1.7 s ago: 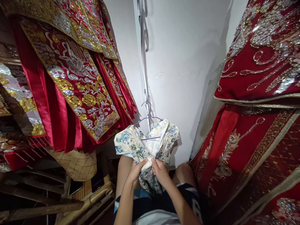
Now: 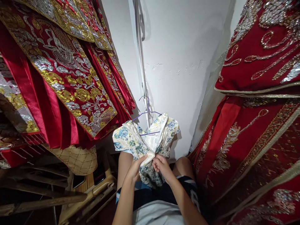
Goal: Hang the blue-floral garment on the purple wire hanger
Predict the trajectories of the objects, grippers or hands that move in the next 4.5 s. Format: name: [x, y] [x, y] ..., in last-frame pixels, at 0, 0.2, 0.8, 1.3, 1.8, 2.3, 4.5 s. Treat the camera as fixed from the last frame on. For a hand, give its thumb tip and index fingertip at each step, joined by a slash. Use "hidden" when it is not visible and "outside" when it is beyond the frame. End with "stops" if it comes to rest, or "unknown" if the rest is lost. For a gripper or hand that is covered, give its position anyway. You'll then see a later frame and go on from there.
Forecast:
blue-floral garment: [148, 147] [148, 147] [149, 145] [150, 143] [147, 146] [152, 148] [164, 173]
left hand: [148, 155]/[149, 155] [147, 155]/[146, 152] [150, 161]/[144, 155] [151, 161]/[145, 156] [151, 161]/[147, 159] [147, 122]/[149, 120] [144, 177]/[137, 180]
right hand: [152, 159]/[154, 162] [154, 159]/[156, 163] [152, 162]/[153, 167] [149, 161]/[151, 166] [153, 119]/[153, 122] [152, 125]/[152, 127] [173, 152]/[178, 150]

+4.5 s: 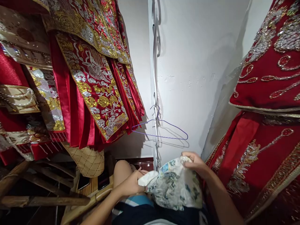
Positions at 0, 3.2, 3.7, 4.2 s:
blue-floral garment: [172, 186] hidden [152, 164] [146, 165]
purple wire hanger: [159, 129] hidden hidden [155, 122]
right hand: [183, 163]/[188, 163] [194, 198]/[166, 211] [165, 168]/[167, 173] [162, 168]/[169, 179]

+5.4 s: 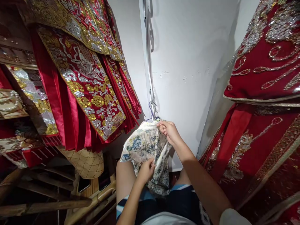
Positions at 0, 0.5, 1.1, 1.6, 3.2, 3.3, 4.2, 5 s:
blue-floral garment: [150, 153] [156, 155] [158, 154] [165, 172] [162, 161] [158, 161] [152, 158] [153, 161]
left hand: [156, 167]/[155, 168] [153, 127]/[153, 131] [133, 153]/[131, 156] [164, 146]/[165, 151] [144, 160]/[133, 163] [138, 156]/[131, 159] [123, 140]/[126, 140] [135, 129]/[138, 127]
right hand: [159, 121]/[158, 126] [155, 130]/[156, 137] [166, 151]/[166, 159] [168, 143]/[160, 153] [171, 121]/[165, 126] [166, 124]/[163, 130] [164, 135]/[168, 141] [167, 138]/[167, 136]

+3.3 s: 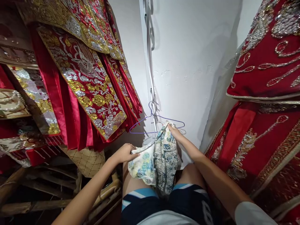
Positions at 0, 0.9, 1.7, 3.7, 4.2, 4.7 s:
blue-floral garment: [159, 160] [154, 158] [154, 160] hidden [157, 146] [157, 150]
purple wire hanger: [154, 124] [154, 124] [154, 124] hidden [165, 116] [160, 122]
left hand: [140, 155]/[133, 158] [124, 139]/[127, 139] [136, 129]/[140, 127] unknown
right hand: [168, 123]/[165, 129] [165, 134]/[169, 140] [169, 137]/[168, 136] [159, 150]/[160, 125] [175, 131]/[176, 123] [167, 151]/[168, 153]

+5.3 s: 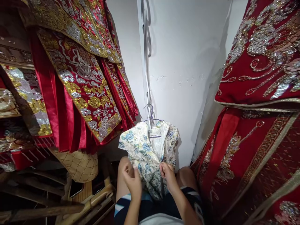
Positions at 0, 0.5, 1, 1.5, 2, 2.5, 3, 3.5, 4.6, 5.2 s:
blue-floral garment: [151, 154] [149, 152] [156, 156] [151, 148] [161, 160] [156, 176] [153, 161] [146, 160] [160, 155] [158, 154]
left hand: [136, 167]/[130, 163] [157, 169]/[157, 174] [151, 130]/[152, 128] [117, 138]/[121, 139] [147, 147]/[148, 151] [151, 151]/[154, 151] [128, 162]/[129, 167] [119, 142]/[122, 139] [133, 128]/[135, 128] [131, 129]/[127, 130]
right hand: [160, 163]/[160, 172] [156, 131]/[155, 135] [154, 129]/[154, 134] [158, 150]/[159, 156] [172, 159]/[171, 165] [151, 168]/[150, 166] [157, 132]/[157, 133] [163, 141]/[165, 144] [182, 134]/[178, 129] unknown

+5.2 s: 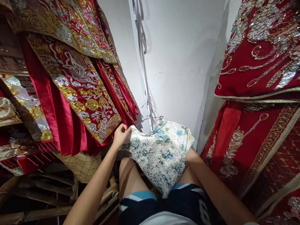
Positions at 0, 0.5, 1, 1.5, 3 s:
left hand: [131, 129]/[128, 131] [136, 122]/[139, 121] stops

